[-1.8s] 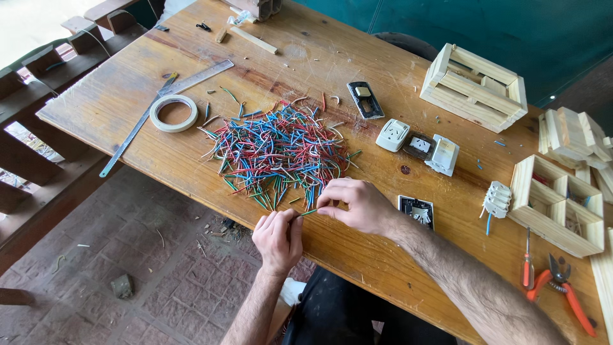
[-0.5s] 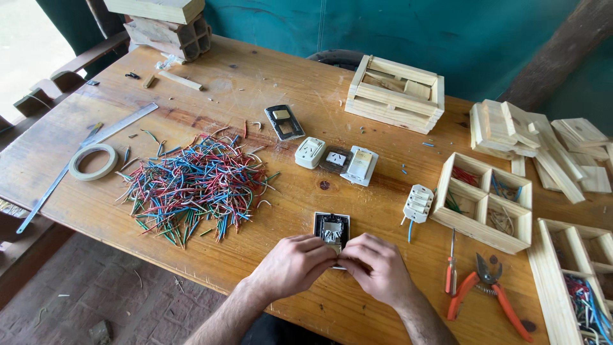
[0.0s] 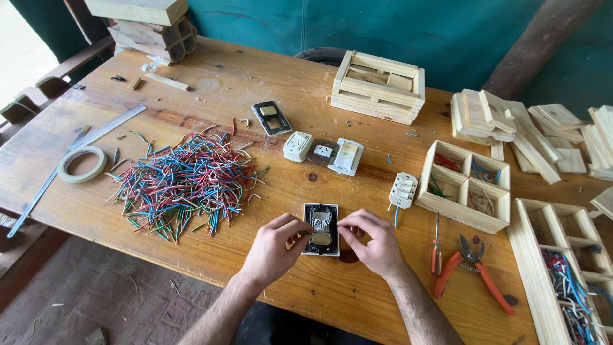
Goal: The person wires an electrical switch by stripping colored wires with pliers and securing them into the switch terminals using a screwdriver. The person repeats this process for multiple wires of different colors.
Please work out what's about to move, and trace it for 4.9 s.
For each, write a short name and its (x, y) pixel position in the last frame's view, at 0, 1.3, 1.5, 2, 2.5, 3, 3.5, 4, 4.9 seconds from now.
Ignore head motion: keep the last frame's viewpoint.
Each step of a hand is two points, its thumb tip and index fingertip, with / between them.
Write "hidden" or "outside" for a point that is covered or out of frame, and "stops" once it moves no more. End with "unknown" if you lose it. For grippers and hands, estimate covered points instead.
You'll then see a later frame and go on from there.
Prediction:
black switch plate with white rim: (321, 229) (321, 229) (321, 229) (321, 227) (314, 241) (315, 241) (315, 241) (315, 240) (314, 235)
short green wire: (325, 228) (338, 227) (339, 227) (348, 220) (336, 227) (323, 231) (318, 232) stops
left hand: (310, 235)/(313, 232) (338, 235)/(342, 234) (336, 235)/(341, 236) (314, 243)/(315, 195) (315, 256)/(308, 220) (314, 256)/(305, 222) (313, 256)/(306, 221) stops
right hand: (338, 230)/(337, 226) (331, 230)/(332, 219) (330, 230)/(330, 223) (340, 222)/(338, 215) (328, 228)/(323, 224) (321, 232)/(318, 230) stops

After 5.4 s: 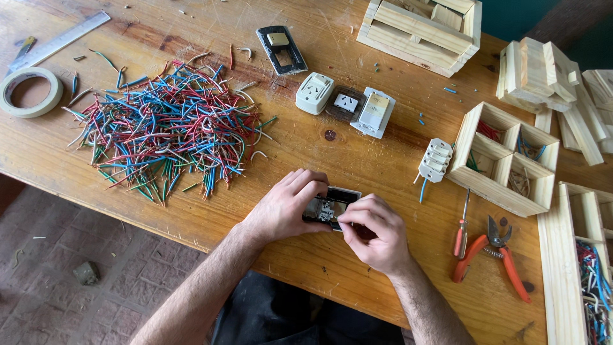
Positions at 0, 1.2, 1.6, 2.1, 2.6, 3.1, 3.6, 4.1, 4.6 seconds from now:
short green wire: (341, 220) (354, 205) (350, 202) (388, 201) (414, 225) (405, 223) (402, 226) (399, 227) (397, 225)
orange-handled cutting pliers: (494, 248) (494, 248) (494, 248) (494, 248) (496, 247) (465, 251) (419, 253) stops
left hand: (332, 228)/(326, 194) (335, 229)/(327, 187) (350, 204)/(349, 200) (384, 203)/(385, 196) (412, 230)/(415, 229) (405, 230)/(401, 232) (404, 231)/(400, 233) (401, 230)/(398, 231) (400, 228)/(396, 231)
right hand: (341, 218)/(338, 219) (348, 207)/(349, 203) (354, 205)/(357, 201) (385, 203)/(391, 195) (461, 267)/(526, 267) (467, 285)/(475, 268) (419, 279)/(430, 267) stops

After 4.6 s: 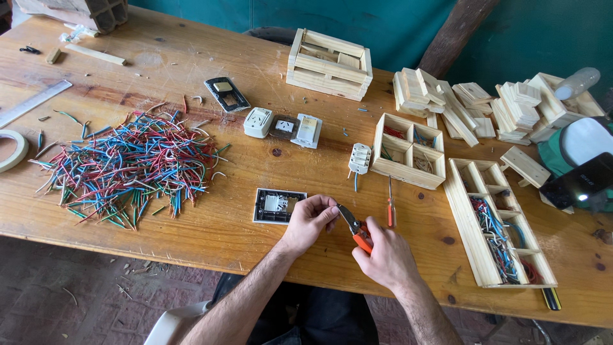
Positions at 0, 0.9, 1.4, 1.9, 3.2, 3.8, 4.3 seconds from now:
short green wire: (335, 206) (335, 207) (338, 205) (337, 208) (319, 199) (296, 200) (294, 201)
orange-handled cutting pliers: (358, 230) (359, 230) (409, 219) (424, 216) (420, 219) stops
left hand: (338, 208)/(336, 211) (338, 208)/(336, 212) (336, 207)/(341, 204) (341, 210)/(345, 197) (285, 187)/(286, 179) (277, 217)/(276, 190) (275, 206)/(275, 189)
right hand: (360, 248)/(367, 233) (359, 248)/(366, 226) (399, 238)/(415, 222) (412, 227)/(439, 205) (321, 204)/(321, 200) (293, 201)/(296, 201) (288, 201)/(292, 201)

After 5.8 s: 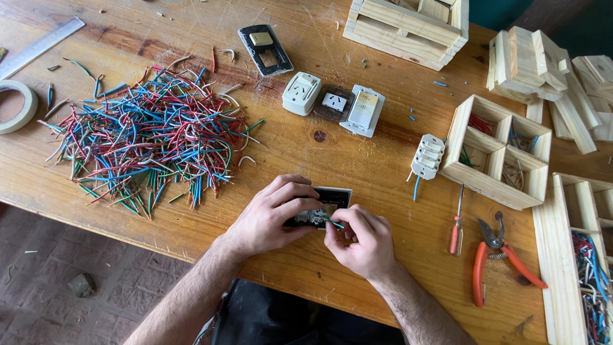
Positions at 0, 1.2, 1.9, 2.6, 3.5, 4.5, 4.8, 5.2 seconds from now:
short green wire: (334, 223) (316, 191) (319, 191) (320, 202) stops
orange-handled screwdriver: (457, 225) (457, 225) (415, 234) (357, 237) (346, 235) stops
left hand: (320, 225)/(321, 205) (313, 216)/(309, 184) (303, 209)/(318, 188) (315, 222)/(317, 202) stops
right hand: (331, 219)/(333, 221) (387, 197)/(387, 196) (429, 249)/(424, 240) (355, 241)/(360, 236) (340, 237)/(346, 251) (336, 243)/(345, 243) (339, 243)/(349, 231) (330, 244)/(344, 227)

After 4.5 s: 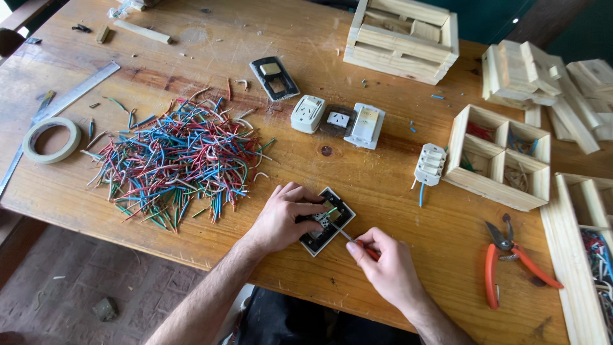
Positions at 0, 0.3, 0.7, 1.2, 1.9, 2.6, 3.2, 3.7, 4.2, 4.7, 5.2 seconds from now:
black switch plate with white rim: (323, 221) (323, 220) (322, 219) (322, 219) (324, 219) (322, 214) stops
short green wire: (330, 212) (330, 210) (330, 209) (331, 208) (332, 208) (327, 199) (329, 190) (328, 195) (333, 205) (331, 209) (329, 208)
orange-handled screwdriver: (356, 243) (354, 241) (357, 241) (353, 237) (355, 238) hidden hidden hidden hidden (397, 246) (397, 246)
right hand: (347, 247)/(355, 248) (349, 247)/(358, 235) (341, 248)/(354, 233) (348, 237)/(350, 244) (352, 232)/(350, 242) (338, 205)/(335, 197) (328, 192)/(326, 198) (328, 196)/(324, 199) (331, 206)/(325, 205) (327, 208)/(324, 207) (325, 208)/(323, 208)

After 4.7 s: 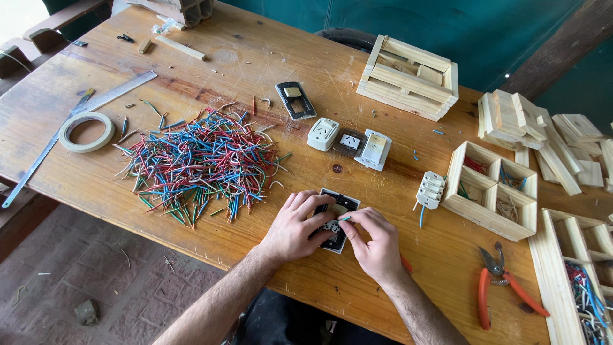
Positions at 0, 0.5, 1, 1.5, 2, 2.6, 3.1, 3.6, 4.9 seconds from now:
short green wire: (345, 219) (343, 219) (338, 224) (342, 227) (332, 223) (329, 210) (326, 213) (327, 214) hidden
orange-handled screwdriver: (404, 263) (404, 263) (404, 263) hidden hidden hidden hidden hidden (371, 251)
left hand: (336, 229)/(334, 216) (335, 229)/(332, 217) (336, 229)/(331, 218) (335, 229)/(332, 218) (334, 226)/(331, 218) (331, 229)/(326, 215) (332, 230)/(325, 216) (332, 230)/(325, 216) (331, 242)/(334, 223)
right hand: (341, 219)/(339, 217) (340, 219)/(338, 218) (334, 221)/(335, 219) (335, 225)/(334, 221) (332, 223)/(330, 224) (326, 220)/(329, 207) (329, 212)/(328, 211) (328, 214)/(327, 212) (369, 258)/(378, 249)

